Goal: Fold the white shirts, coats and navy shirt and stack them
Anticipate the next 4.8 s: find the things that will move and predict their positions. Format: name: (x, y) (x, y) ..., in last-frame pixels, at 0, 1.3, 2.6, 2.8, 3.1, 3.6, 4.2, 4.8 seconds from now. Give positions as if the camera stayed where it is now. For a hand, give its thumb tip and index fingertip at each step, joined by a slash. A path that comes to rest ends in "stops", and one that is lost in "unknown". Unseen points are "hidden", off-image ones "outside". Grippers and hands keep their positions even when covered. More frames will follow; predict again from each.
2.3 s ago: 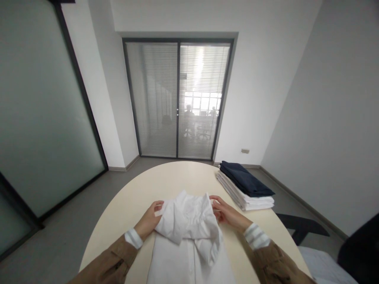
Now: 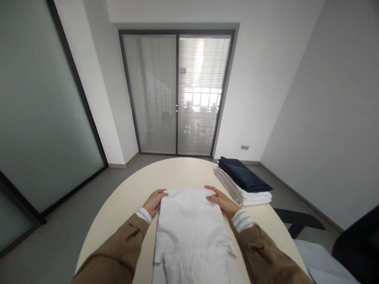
white shirt: (191, 234) (191, 221) (187, 206) (187, 206) (189, 208) (190, 214) (189, 218) (191, 231)
right hand: (208, 199)/(204, 188) (204, 195)/(211, 182) (204, 199)/(210, 182) (206, 200)/(211, 184) (209, 205)/(208, 189) (215, 227)/(203, 214) (213, 218)/(202, 204) (211, 198)/(209, 185)

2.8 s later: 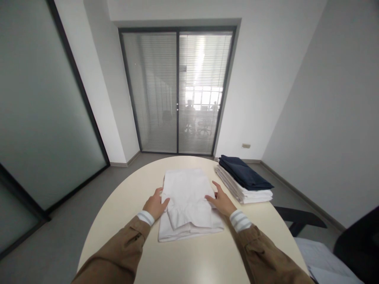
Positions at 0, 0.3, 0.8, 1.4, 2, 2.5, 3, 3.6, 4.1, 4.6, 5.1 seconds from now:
white shirt: (188, 203) (190, 205) (191, 211) (190, 215) (192, 228) (189, 235) (195, 233) (196, 232) (195, 219) (192, 213) (190, 201)
left hand: (169, 198)/(164, 189) (171, 208)/(169, 193) (166, 238)/(174, 225) (168, 210)/(169, 196) (164, 190)/(164, 180) (168, 191)/(171, 189) (169, 190)/(172, 191) (172, 194)/(168, 188) (175, 194)/(174, 187) (172, 198)/(174, 196) (175, 202)/(174, 194)
right hand: (206, 197)/(212, 181) (210, 202)/(209, 187) (216, 224)/(204, 211) (213, 215)/(203, 202) (211, 196)/(210, 183) (211, 197)/(206, 195) (214, 187)/(209, 187) (215, 195)/(215, 186) (211, 194)/(210, 184) (211, 201)/(213, 184) (211, 204)/(211, 188)

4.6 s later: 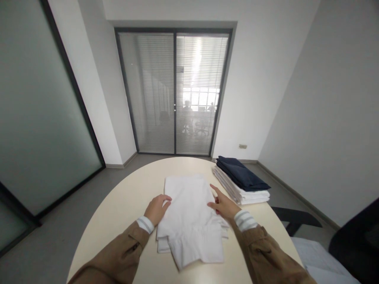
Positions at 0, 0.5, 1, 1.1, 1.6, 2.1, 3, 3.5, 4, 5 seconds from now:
white shirt: (189, 215) (187, 203) (187, 203) (187, 204) (187, 200) (187, 201) (186, 203) (185, 208) (187, 213) (190, 218)
left hand: (169, 201)/(171, 199) (171, 205)/(171, 196) (169, 224)/(174, 203) (168, 228)/(174, 205) (171, 197)/(171, 193) (171, 217)/(173, 211) (170, 210)/(175, 195) (166, 199)/(167, 192) (168, 197)/(165, 185) (170, 207)/(171, 198)
right hand: (208, 203)/(210, 186) (208, 206)/(209, 189) (208, 219)/(203, 192) (210, 225)/(200, 199) (207, 198)/(205, 193) (209, 212)/(206, 207) (202, 209)/(196, 194) (204, 201)/(199, 197) (205, 198)/(204, 192) (209, 203)/(206, 193)

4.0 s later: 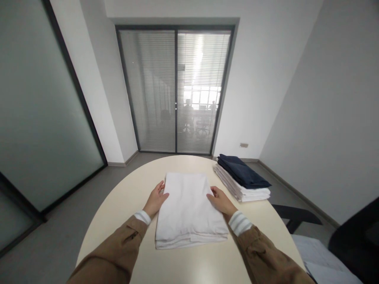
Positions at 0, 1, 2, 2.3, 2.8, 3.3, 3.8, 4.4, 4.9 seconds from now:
left hand: (171, 194)/(167, 182) (173, 203)/(173, 195) (167, 195)/(161, 195) (167, 190)/(166, 188) (163, 188)/(165, 187) (168, 187)/(167, 182) (173, 190)/(170, 179) (186, 213)/(184, 195) (184, 202)/(180, 191)

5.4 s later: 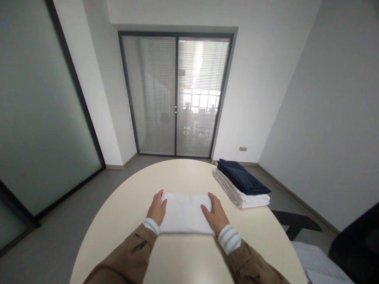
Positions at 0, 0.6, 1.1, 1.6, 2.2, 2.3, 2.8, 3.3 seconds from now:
white shirt: (187, 213) (198, 209) (243, 160) (245, 175) stops
left hand: (165, 199)/(164, 190) (170, 193)/(169, 187) (178, 206)/(178, 196) (178, 210)/(181, 200) (183, 221)/(185, 206) stops
right hand: (204, 205)/(209, 194) (216, 201)/(216, 193) (258, 164)/(262, 160) (264, 180)/(279, 175) (198, 224)/(197, 207) (198, 224)/(198, 207) (198, 224)/(198, 207) (233, 190)/(238, 178)

